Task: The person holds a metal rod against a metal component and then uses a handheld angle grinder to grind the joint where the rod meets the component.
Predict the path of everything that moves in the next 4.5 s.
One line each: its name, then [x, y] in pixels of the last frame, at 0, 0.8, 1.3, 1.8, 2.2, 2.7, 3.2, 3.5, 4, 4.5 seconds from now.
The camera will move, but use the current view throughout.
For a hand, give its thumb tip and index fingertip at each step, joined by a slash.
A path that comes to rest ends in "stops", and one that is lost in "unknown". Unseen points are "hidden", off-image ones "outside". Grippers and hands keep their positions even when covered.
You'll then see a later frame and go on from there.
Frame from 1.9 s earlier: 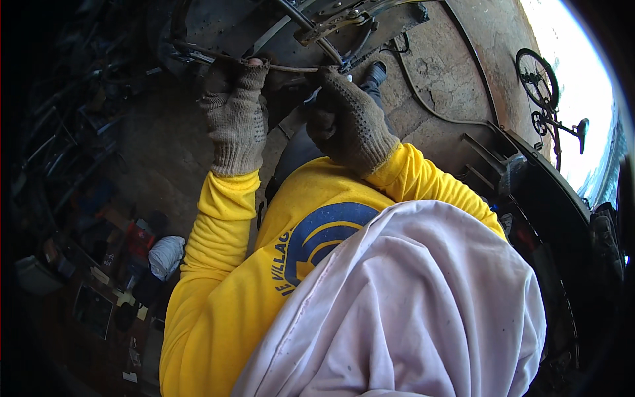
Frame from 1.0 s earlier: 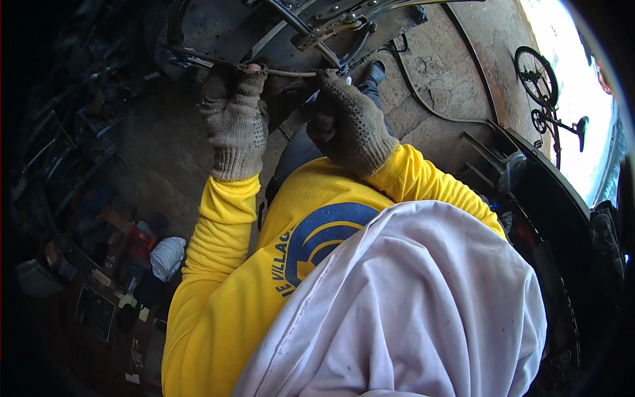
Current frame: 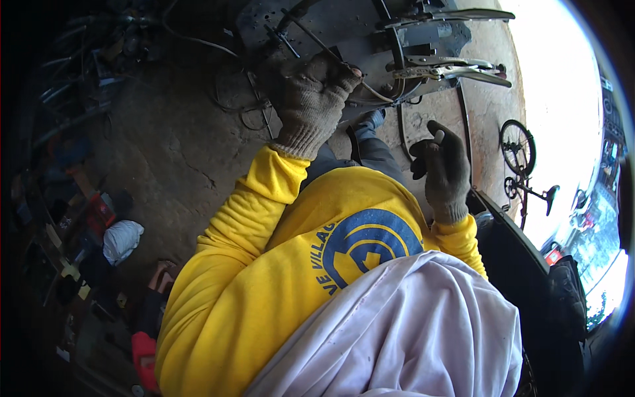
thin curved metal rod: [342, 64] [356, 44] [357, 38] [360, 40] [355, 36] [358, 38] [360, 39] [356, 37] [361, 38] [349, 40]
small white chalk piece: [439, 137] hidden hidden hidden hidden hidden hidden hidden hidden outside
left hand: [357, 72]/[350, 72] [376, 64]/[367, 53] [377, 63]/[368, 47] [380, 65]/[370, 46] [377, 63]/[366, 44] [377, 61]/[368, 44] [376, 60]/[368, 44] [375, 59]/[368, 46] [379, 62]/[368, 47] [380, 64]/[369, 56]
right hand: [432, 143]/[425, 125] outside outside outside outside outside outside outside outside [475, 6]/outside

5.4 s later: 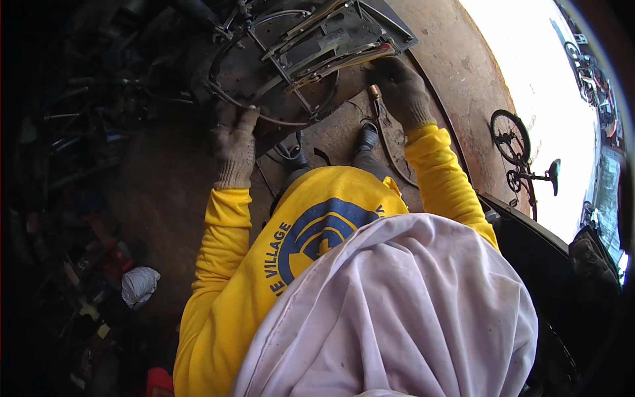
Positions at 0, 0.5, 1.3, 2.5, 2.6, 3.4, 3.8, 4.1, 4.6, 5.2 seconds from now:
thin curved metal rod: [253, 110] [327, 113] [373, 69] [349, 54] [350, 55] [352, 46] stops
orange angle grinder: [373, 85] [373, 85] [373, 85] [345, 47] [345, 46] [410, 98] [483, 42] [511, 47] [496, 43] [489, 49]
left hand: [249, 110]/[247, 98] [342, 139]/[335, 120] [375, 75]/[378, 60] [352, 60]/[353, 39] [357, 65]/[358, 44] [402, 137]/[397, 128] [472, 68]/[448, 52] [482, 64]/[471, 55] [476, 62]/[463, 51] [477, 77]/[470, 56]
right hand: [372, 72]/[372, 63] [331, 82]/[329, 73] [394, 103]/[387, 100] [340, 92]/[347, 93] [345, 91]/[351, 90] [421, 149]/[421, 142] [452, 109]/[457, 97] [478, 106]/[454, 86] [467, 99]/[447, 86] [461, 38]/[453, 31]

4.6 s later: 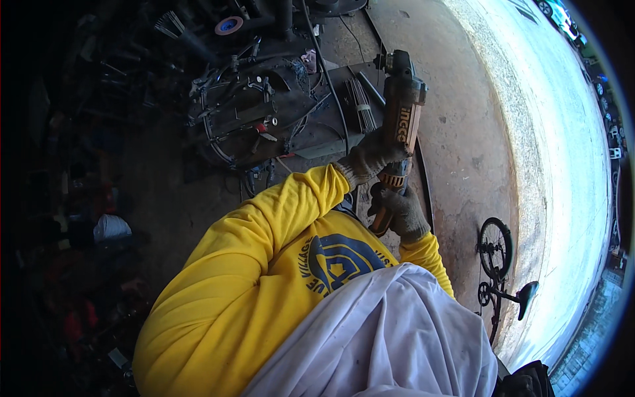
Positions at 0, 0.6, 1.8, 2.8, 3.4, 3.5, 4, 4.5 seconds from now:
thin curved metal rod: [303, 118] [303, 118] [320, 120] [304, 117] stops
orange angle grinder: [400, 129] [405, 137] [397, 136] [369, 130] stops
left hand: [408, 153]/[408, 140] [416, 172]/[419, 147] [314, 128]/[316, 111] [305, 123]/[309, 105] stops
right hand: [385, 192]/[380, 175] [404, 125]/[406, 117] [391, 138]/[393, 129] [363, 149]/[367, 132] stops

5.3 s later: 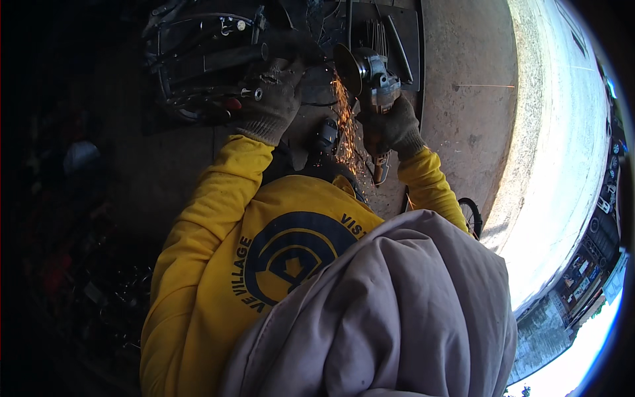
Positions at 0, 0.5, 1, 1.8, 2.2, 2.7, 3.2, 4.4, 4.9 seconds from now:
thin curved metal rod: [303, 65] [304, 64] [303, 66] [304, 65] [305, 65] [304, 69] [323, 76] [333, 89] [328, 57]
orange angle grinder: [379, 107] [380, 108] [379, 109] [379, 112] [381, 110] [379, 107] [392, 121] [401, 135] [403, 141]
left hand: [299, 73]/[305, 54] [299, 75]/[306, 55] [300, 74]/[303, 57] [300, 74]/[302, 58] [300, 74]/[300, 56] [299, 76]/[300, 61] [325, 84]/[324, 73] [316, 63]/[333, 58] [314, 12]/[325, 28]
right hand: [361, 112]/[372, 95] [359, 111]/[369, 95] [360, 112]/[372, 96] [359, 114]/[371, 96] [359, 113]/[373, 93] [362, 108]/[372, 91] [377, 115]/[382, 111] [389, 132]/[396, 121] [384, 147]/[410, 129]

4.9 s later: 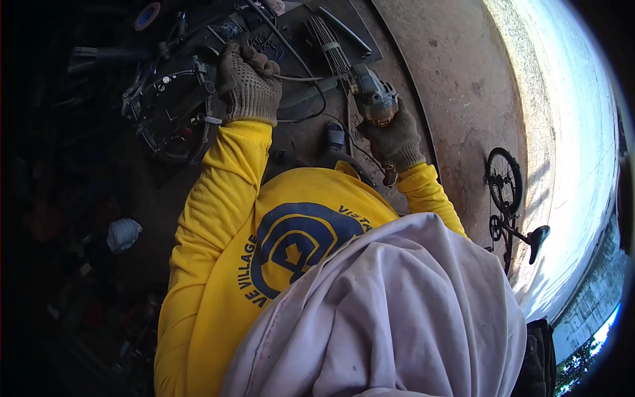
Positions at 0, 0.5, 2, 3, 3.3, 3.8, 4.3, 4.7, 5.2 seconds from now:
thin curved metal rod: [263, 71] [261, 68] [256, 66] stops
orange angle grinder: [380, 111] [371, 105] [369, 106] [371, 106] [367, 106] [372, 106] [365, 107] stops
left hand: [233, 44]/[244, 52] [234, 39]/[241, 49] [229, 36]/[237, 54] [223, 39]/[231, 56] [226, 36]/[233, 58] [221, 42]/[229, 60] [228, 36]/[235, 58] [220, 42]/[229, 59] [221, 41]/[232, 59]

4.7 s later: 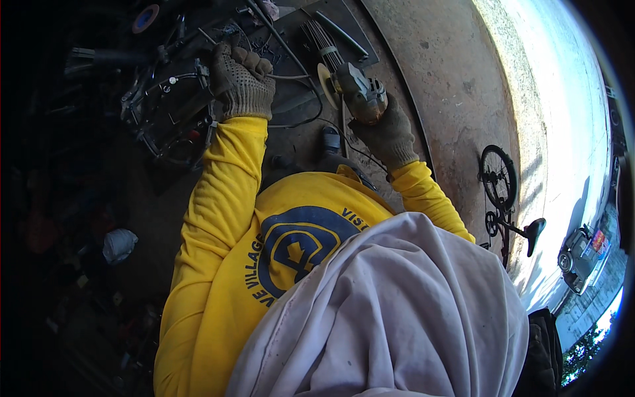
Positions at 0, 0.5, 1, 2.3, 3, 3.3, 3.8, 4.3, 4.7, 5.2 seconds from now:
thin curved metal rod: [251, 70] [254, 69] [254, 68] [259, 72] [259, 70] [267, 70] [304, 77] [252, 101] [252, 101] hidden
orange angle grinder: [369, 107] [365, 107] [367, 108] [375, 105] [371, 101] [383, 100] [406, 93] [395, 106] [340, 129] [278, 126]
left hand: [223, 42]/[233, 58] [225, 40]/[236, 58] [227, 40]/[238, 55] [228, 47]/[230, 58] [241, 49]/[240, 59] [238, 42]/[235, 57] [321, 71]/[316, 63] [364, 148]/[364, 145] [315, 189]/[317, 171] [285, 176]/[280, 172]
right hand: [352, 123]/[380, 92] [352, 123]/[375, 92] [352, 123]/[377, 92] [354, 122]/[381, 94] [344, 117]/[376, 84] [358, 112]/[383, 86] [397, 81]/[399, 66] [421, 91]/[395, 70] [351, 122]/[337, 111] [259, 130]/[285, 119]

